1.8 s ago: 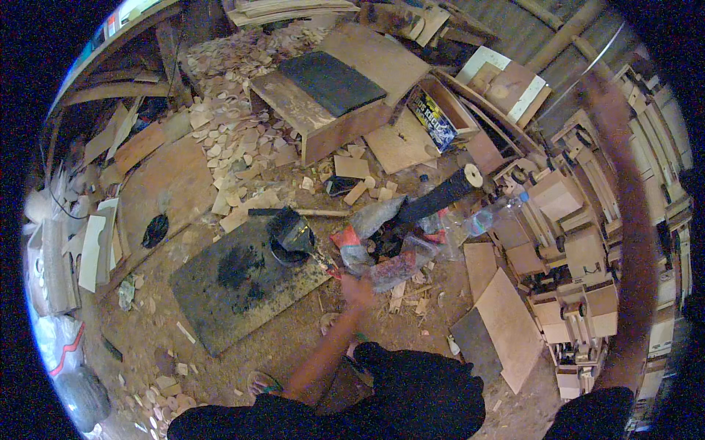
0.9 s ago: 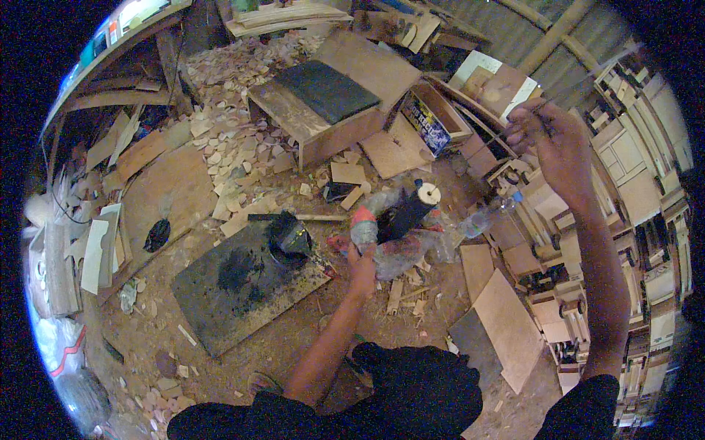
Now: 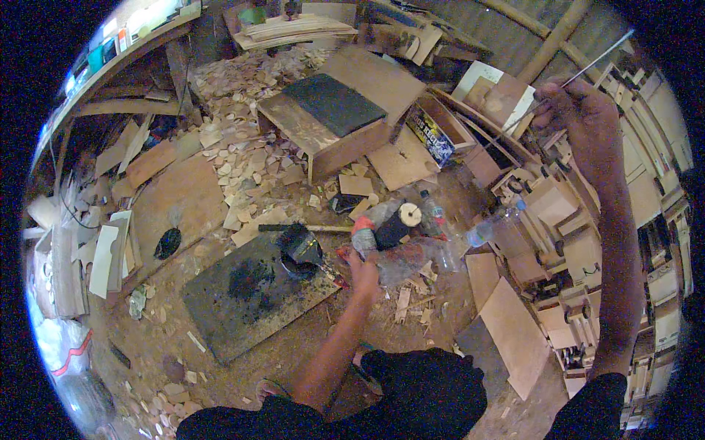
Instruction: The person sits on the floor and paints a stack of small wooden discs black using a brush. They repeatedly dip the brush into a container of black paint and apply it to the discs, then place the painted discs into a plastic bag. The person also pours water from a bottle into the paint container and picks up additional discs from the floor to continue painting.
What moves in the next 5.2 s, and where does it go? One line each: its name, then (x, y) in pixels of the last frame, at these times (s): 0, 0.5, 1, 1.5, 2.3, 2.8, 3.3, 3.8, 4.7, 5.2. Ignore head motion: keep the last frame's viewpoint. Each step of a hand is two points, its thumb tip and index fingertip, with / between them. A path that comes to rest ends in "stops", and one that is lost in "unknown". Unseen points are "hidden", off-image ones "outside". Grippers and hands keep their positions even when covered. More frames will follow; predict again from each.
clear plastic bag with red trim: (394, 249) (395, 246) (395, 244) (395, 242) (386, 260) (382, 259) (384, 258) (402, 238) (399, 238) (395, 228)
blue bottle cap: (521, 205) (521, 205) (521, 205) (521, 205) (521, 205) (521, 205) (521, 205) (521, 205) (521, 213) (525, 220)
right hand: (545, 90)/(538, 98) (560, 98)/(552, 104) (536, 102)/(528, 112) (605, 259)/(597, 259) (476, 315)/(473, 320) (394, 208)/(405, 198) (421, 205)/(425, 195) (459, 214)/(457, 219) (495, 230)/(514, 232) (484, 236)/(502, 219)

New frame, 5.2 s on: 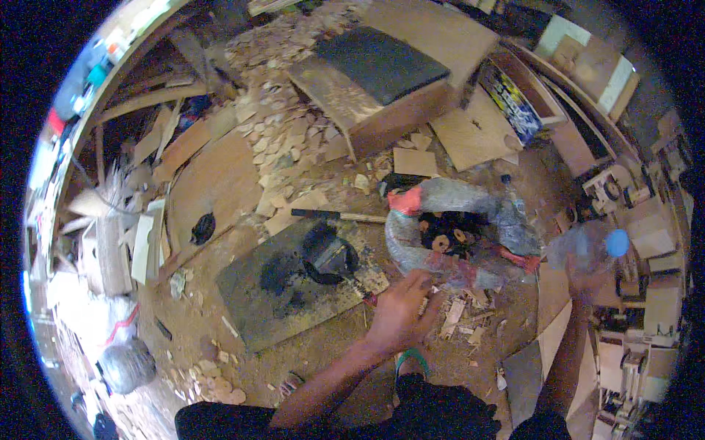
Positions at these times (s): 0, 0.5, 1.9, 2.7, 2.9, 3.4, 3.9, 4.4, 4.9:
large clear plastic water bottle: (582, 249) (416, 332) (393, 327) (425, 302) (418, 309) (411, 305) (407, 304) (408, 302) (405, 293)
blue bottle cap: (617, 243) (348, 317) (305, 301) hidden hidden hidden hidden hidden hidden
wide paintbrush: (334, 257) (334, 257) (334, 257) (343, 249) (313, 251) (282, 253) (282, 251) (287, 250) (288, 249)
left hand: (439, 298)/(430, 268) (364, 314)/(367, 295) (330, 290)/(329, 282) (377, 282)/(381, 293) (348, 294)/(350, 306) (311, 287)/(315, 302) stops
right hand: (565, 256)/(591, 234) (426, 352)/(431, 289) (396, 344)/(417, 300) (429, 322)/(458, 275) (419, 319)/(439, 270) (407, 314)/(426, 264) (404, 314)/(422, 261) (407, 310)/(425, 261) (408, 304)/(426, 253)

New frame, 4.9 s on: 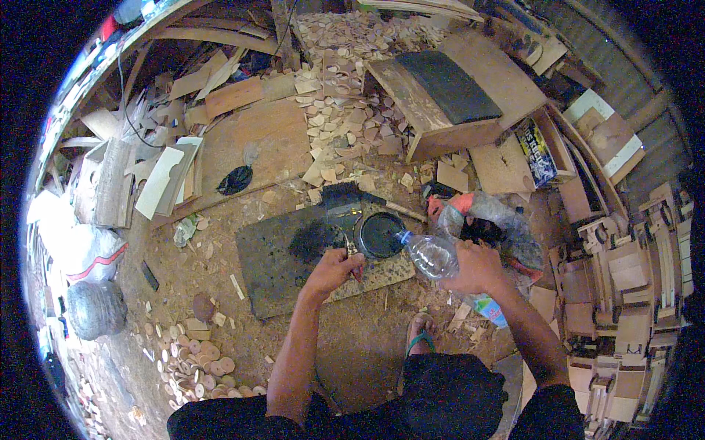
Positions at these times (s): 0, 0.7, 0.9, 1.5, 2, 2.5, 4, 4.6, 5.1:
large clear plastic water bottle: (452, 273) (449, 272) (455, 274) (452, 263) (457, 267) (454, 262) (462, 287) (433, 302) (431, 301)
blue bottle cap: hidden hidden hidden hidden hidden hidden hidden (376, 257) (400, 268)
wide paintbrush: (345, 217) (345, 218) (346, 217) (345, 217) (347, 216) (348, 217) (383, 231) stops
left hand: (363, 256)/(360, 271) (363, 255)/(360, 270) (363, 257)/(360, 272) (363, 256)/(360, 271) (363, 256)/(360, 270) (363, 257)/(359, 272) (404, 269)/(401, 280) (362, 221)/(387, 238) (397, 242)/(414, 245)
right hand: (446, 286)/(464, 248) (443, 285)/(458, 248) (447, 289)/(462, 250) (445, 281)/(459, 244) (452, 284)/(466, 247) (448, 279)/(463, 242) (450, 303)/(475, 270) (427, 324)/(447, 284) (421, 324)/(448, 281)

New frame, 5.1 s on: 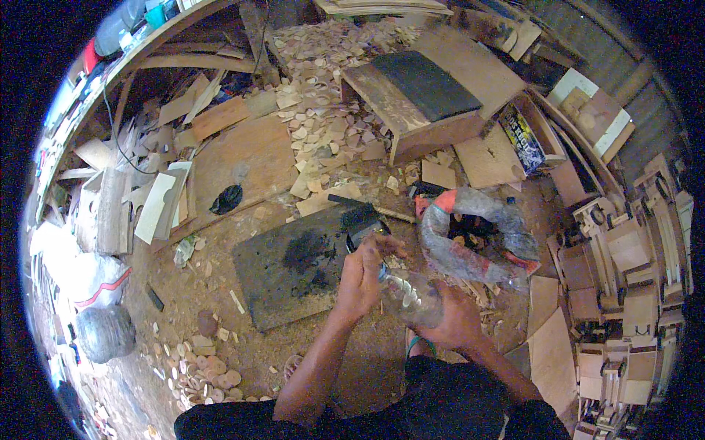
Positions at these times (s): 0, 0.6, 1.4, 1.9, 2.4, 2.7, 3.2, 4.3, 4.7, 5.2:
large clear plastic water bottle: (419, 301) (509, 283) (576, 264) (547, 285) (541, 289) (541, 289) hidden hidden hidden hidden
blue bottle cap: (381, 272) (526, 236) (611, 209) hidden hidden hidden hidden hidden hidden hidden
left hand: (374, 246)/(395, 248) (387, 247)/(402, 245) (380, 184)/(396, 168) (193, 306)/(187, 295) (250, 356)/(248, 349) (252, 365)/(249, 359) (215, 372)/(213, 370) (196, 380)/(186, 377) (194, 429)/(188, 434) (200, 425)/(194, 425)
right hand: (412, 326)/(436, 280) (466, 333)/(410, 298) (560, 260)/(586, 242) (523, 327)/(542, 320) (516, 331)/(523, 332) (510, 308)/(516, 307) (539, 265)/(544, 252) (466, 169)/(472, 147) (457, 159)/(463, 136) (471, 158)/(481, 136)

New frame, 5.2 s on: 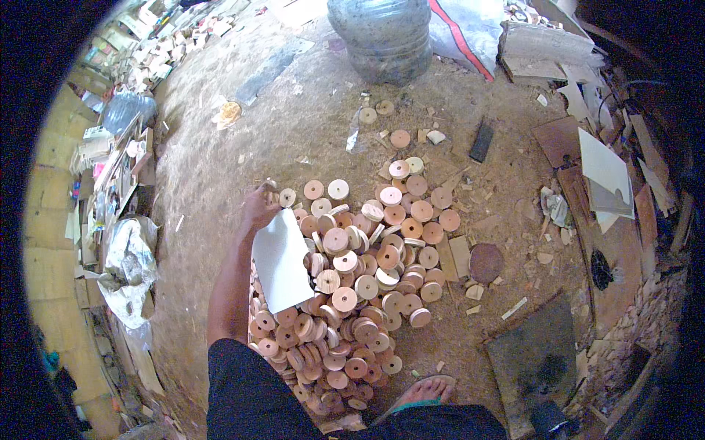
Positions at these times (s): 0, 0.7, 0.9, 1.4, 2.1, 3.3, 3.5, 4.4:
white rectangular board: (282, 260) (284, 254) (287, 245) (447, 176) (530, 91) stops
handful of unpainted wooden discs: hidden hidden hidden hidden (384, 192) (395, 213) (392, 209) (399, 236)
left hand: (279, 205)/(273, 193) (272, 240)/(260, 237) (250, 231)/(243, 221) (416, 184)/(409, 145) (394, 220)/(386, 190) (405, 239)/(401, 225) (400, 236)/(396, 220) (409, 263)/(411, 242)
right hand: outside outside outside outside outside outside outside outside/(478, 438)

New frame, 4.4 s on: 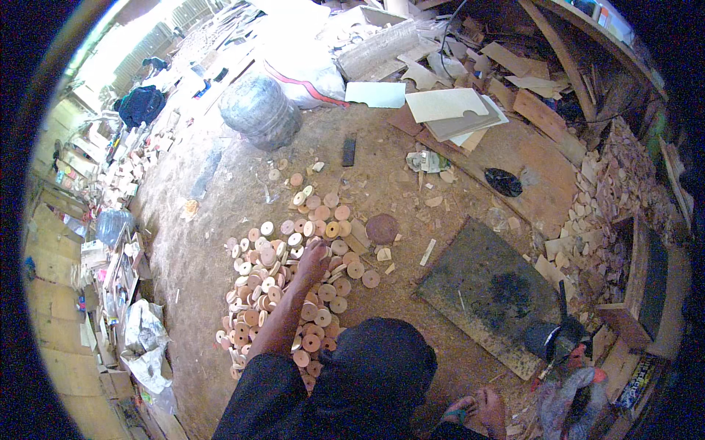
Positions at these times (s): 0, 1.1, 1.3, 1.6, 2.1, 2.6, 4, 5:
handful of unpainted wooden discs: (316, 242) (315, 233) (317, 234) (319, 235) (323, 266) (324, 267) (353, 274) (370, 274)
left hand: (332, 258)/(327, 243) (334, 258)/(329, 244) (336, 261)/(331, 246) (331, 255)/(326, 240) (332, 272)/(325, 258) (338, 274)/(328, 256) (356, 287)/(355, 267) (372, 284)/(373, 265)

